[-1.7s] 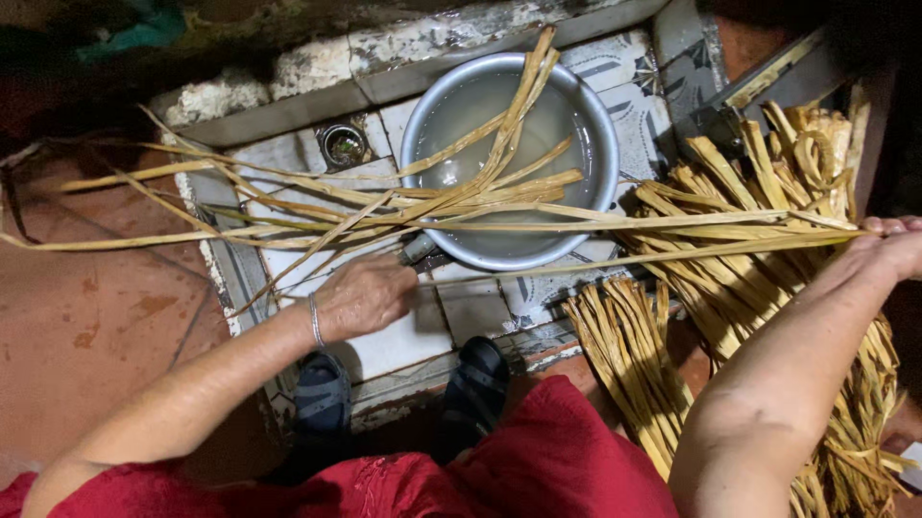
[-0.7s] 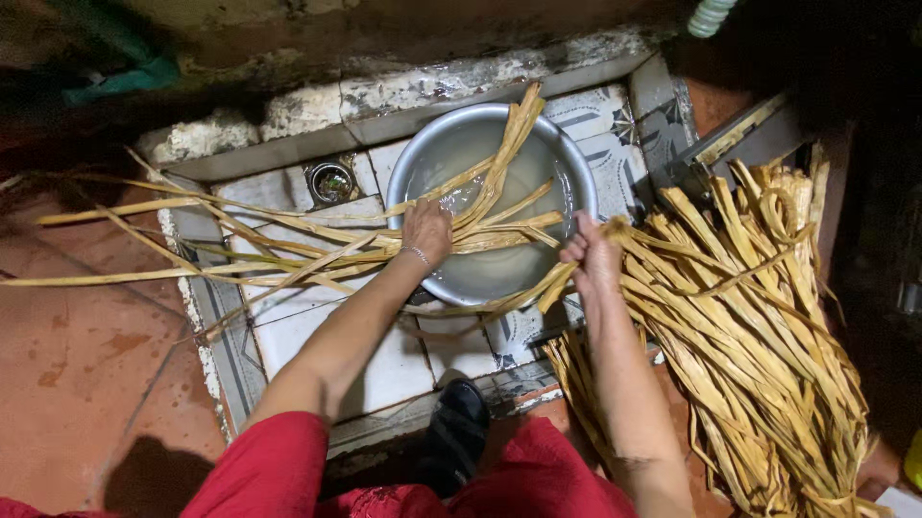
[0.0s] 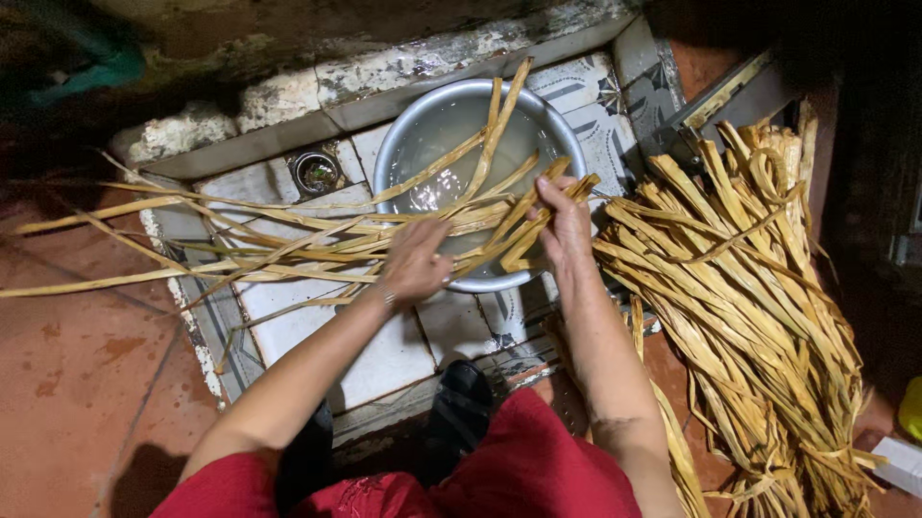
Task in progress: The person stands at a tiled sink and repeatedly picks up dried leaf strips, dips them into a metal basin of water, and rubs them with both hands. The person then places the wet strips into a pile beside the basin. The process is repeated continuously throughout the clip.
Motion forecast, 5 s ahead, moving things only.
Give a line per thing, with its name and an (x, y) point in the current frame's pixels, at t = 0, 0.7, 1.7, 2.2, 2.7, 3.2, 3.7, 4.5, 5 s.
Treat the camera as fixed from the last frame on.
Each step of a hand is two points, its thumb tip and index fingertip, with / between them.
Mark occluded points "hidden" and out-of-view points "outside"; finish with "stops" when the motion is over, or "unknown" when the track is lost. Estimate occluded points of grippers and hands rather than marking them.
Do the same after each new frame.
bunch of long dried leaf strips: (504, 237) (487, 244) (584, 238) (628, 252) (650, 262) (657, 234) (546, 261) (498, 250) (479, 253)
left hand: (447, 254)/(448, 221) (521, 196)/(521, 211) (540, 290)/(536, 279) (464, 326)/(455, 330) (373, 319)/(365, 326) (354, 224)/(364, 188) (425, 186)/(417, 188) (519, 187)/(522, 199) (534, 200)/(535, 215)
right hand: (542, 181)/(553, 188) (530, 174)/(516, 178) (709, 179)/(704, 178) (797, 214)/(795, 212) (881, 236)/(868, 230) (842, 188)/(810, 186) (599, 171)/(595, 172) (527, 179)/(522, 165) (552, 162)/(538, 170)

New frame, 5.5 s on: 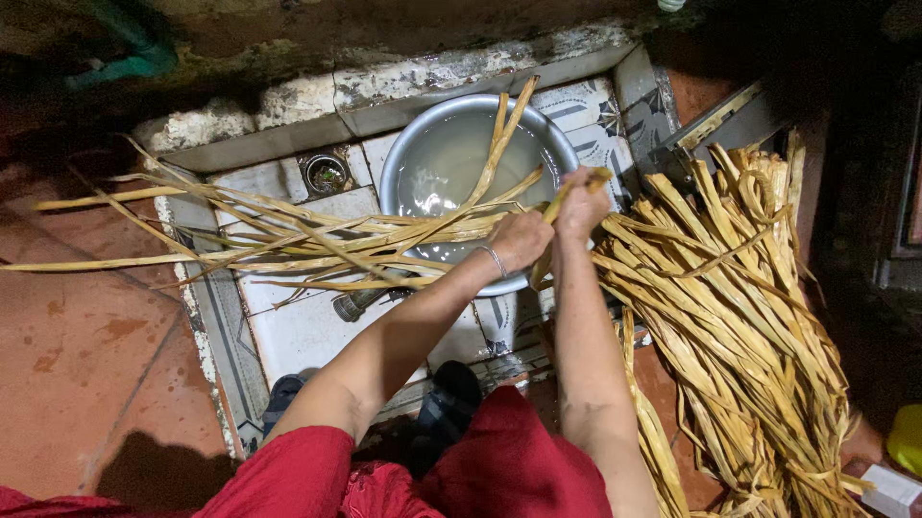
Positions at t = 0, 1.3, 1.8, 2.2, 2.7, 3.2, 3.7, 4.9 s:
bunch of long dried leaf strips: (483, 245) (594, 265) (608, 269) (603, 271) (617, 261) (564, 232) (472, 250) (411, 227)
left hand: (551, 230)/(543, 233) (445, 308)/(439, 304) (367, 307)/(364, 305) (315, 284)/(306, 294) (266, 255)/(284, 232) (435, 220)/(435, 213) (447, 247)/(448, 238) (469, 82)/(460, 82)
right hand: (584, 157)/(571, 167) (804, 219)/(788, 216) (869, 244)/(850, 238) (868, 265)/(855, 260) (843, 235)/(824, 237) (681, 170)/(680, 163) (533, 200)/(512, 197) (467, 48)/(459, 52)

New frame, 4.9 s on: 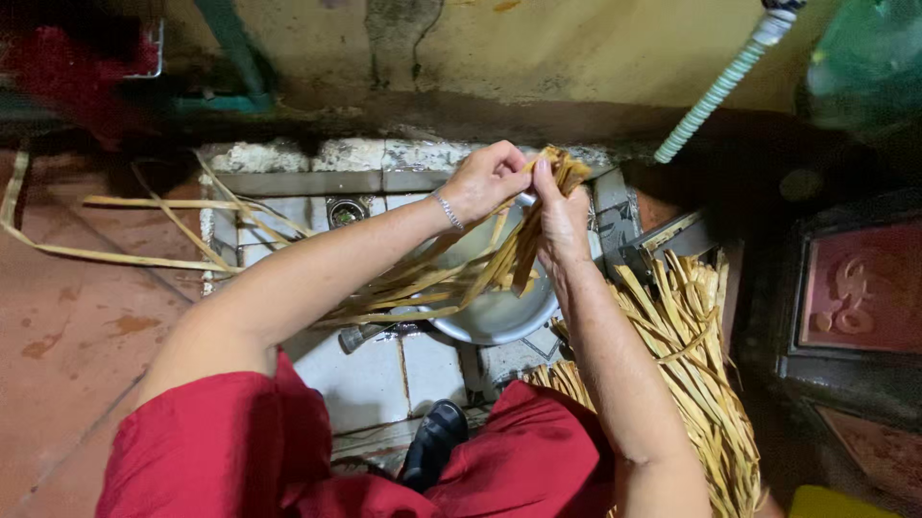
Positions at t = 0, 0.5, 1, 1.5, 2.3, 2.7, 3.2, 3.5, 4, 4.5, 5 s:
bunch of long dried leaf strips: (468, 270) (458, 266) (495, 263) (549, 276) (563, 321) (563, 321) (627, 238) (606, 247) (512, 245) (491, 276) (494, 253)
left hand: (531, 177)/(523, 176) (540, 187)/(529, 204) (548, 226)/(532, 250) (522, 285)/(508, 301) (385, 302)/(376, 310) (329, 277)/(322, 287) (478, 305)/(504, 189) (467, 289)/(472, 264) (432, 208)/(425, 188) (466, 287)/(458, 280) (448, 256)/(456, 246)
right hand: (545, 159)/(534, 159) (555, 156)/(539, 165) (623, 185)/(614, 183) (687, 250)/(692, 248) (815, 388)/(792, 371) (856, 392)/(830, 377) (889, 215)/(854, 215) unknown

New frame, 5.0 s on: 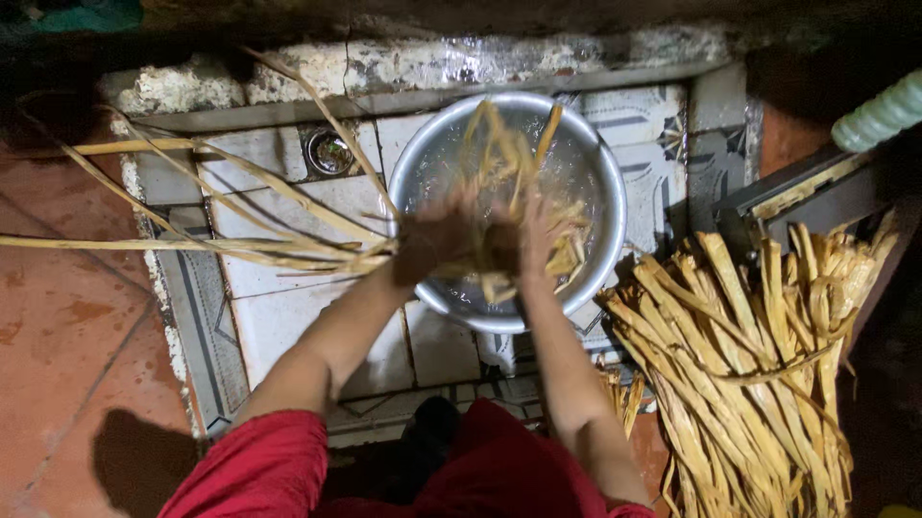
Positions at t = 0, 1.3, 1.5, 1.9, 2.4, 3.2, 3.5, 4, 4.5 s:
bunch of long dried leaf strips: (511, 216) (572, 248) (574, 237) (524, 222) (579, 339) outside outside outside hidden
small bunch of dried leaf strips: hidden hidden hidden hidden hidden (376, 274) (376, 274) (350, 262) (354, 275)
left hand: (452, 216)/(464, 199) (544, 302)/(566, 166) (589, 265)/(603, 191) (587, 153)/(583, 171) (340, 117)/(370, 176) (587, 497)/(584, 473) (555, 461)/(573, 441) (452, 283)/(456, 275) (465, 294)/(478, 289)
right hand: (529, 216)/(524, 163) (669, 189)/(643, 195) (683, 213)/(665, 184) (456, 266)/(483, 213) (766, 399)/(782, 396) outside outside (569, 465)/(602, 440) (556, 364)/(531, 340)

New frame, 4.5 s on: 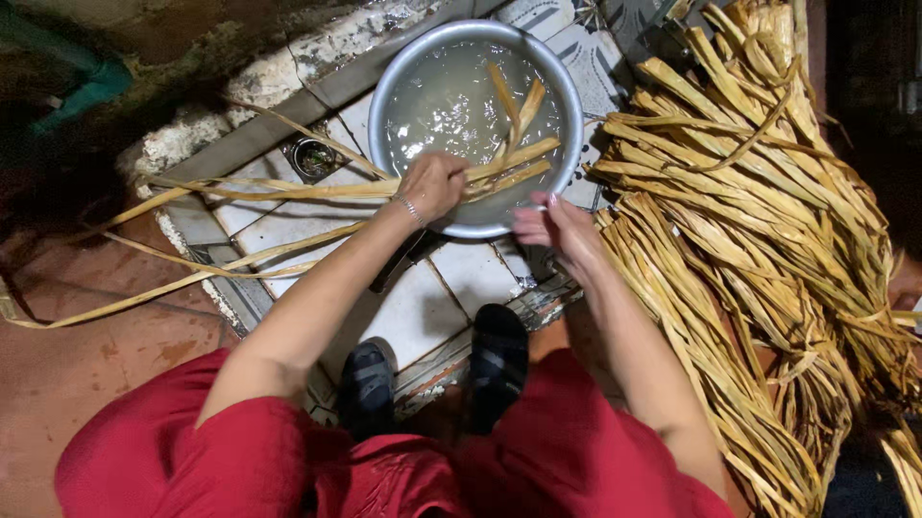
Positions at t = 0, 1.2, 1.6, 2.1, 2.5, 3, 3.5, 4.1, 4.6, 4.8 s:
small bunch of dried leaf strips: (367, 189) (461, 186) (504, 153) (572, 134) (574, 154) (579, 186) (567, 187) (501, 190) (445, 207) (445, 229)
left hand: (462, 173)/(471, 168) (525, 81)/(531, 101) (559, 60)/(557, 100) (597, 106)/(583, 126) (599, 148)/(583, 150) (562, 203)/(550, 204) (437, 257)/(434, 262) (299, 283)/(286, 282) (362, 207)/(366, 189) (458, 182)/(445, 166)
right hand: (559, 190)/(533, 192) (525, 66)/(500, 65) (556, 26)/(527, 46) (604, 34)/(587, 43) (644, 29)/(644, 14) (745, 38)/(751, 20) (829, 42)/(825, 39) (812, 48)/(807, 49) (642, 90)/(629, 90) (603, 101)/(591, 104)

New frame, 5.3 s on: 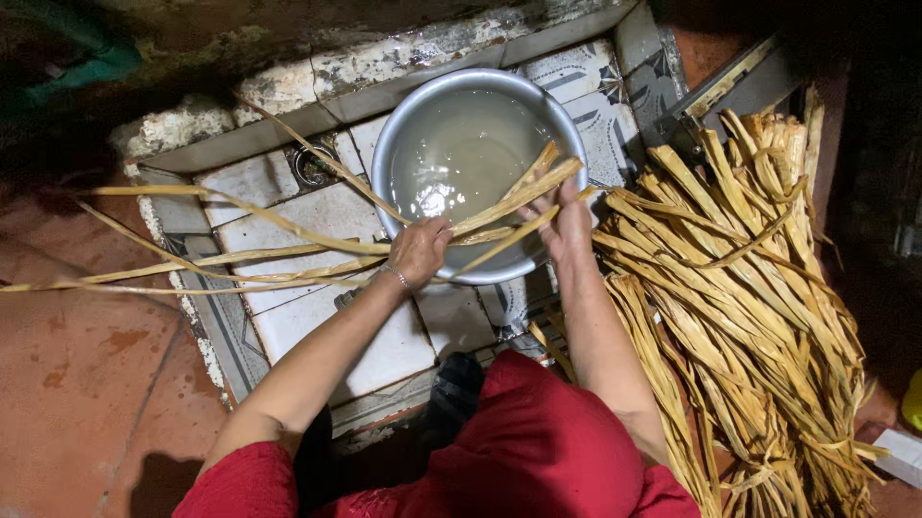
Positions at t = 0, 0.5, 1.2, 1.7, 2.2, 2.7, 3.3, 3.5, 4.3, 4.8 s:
small bunch of dried leaf strips: (461, 237) (463, 242) (430, 188) (431, 209) (433, 194) (437, 221) (461, 214) (474, 203) (454, 202) (466, 213)
left hand: (448, 230)/(447, 225) (504, 200)/(501, 184) (426, 199)/(435, 170) (435, 217)/(432, 222) (423, 188)/(419, 181) (459, 225)/(463, 192) (464, 207)/(464, 197) (467, 195)/(469, 187) (431, 208)/(449, 182) (432, 221)/(431, 227)
right hand: (571, 175)/(549, 171) (524, 174)/(532, 174) (504, 202)/(490, 176) (491, 194)/(488, 202) (469, 210)/(465, 202) (479, 206)/(478, 199) (486, 233)/(479, 202) (490, 223)/(486, 198) (497, 230)/(477, 198) (496, 220)/(498, 210)

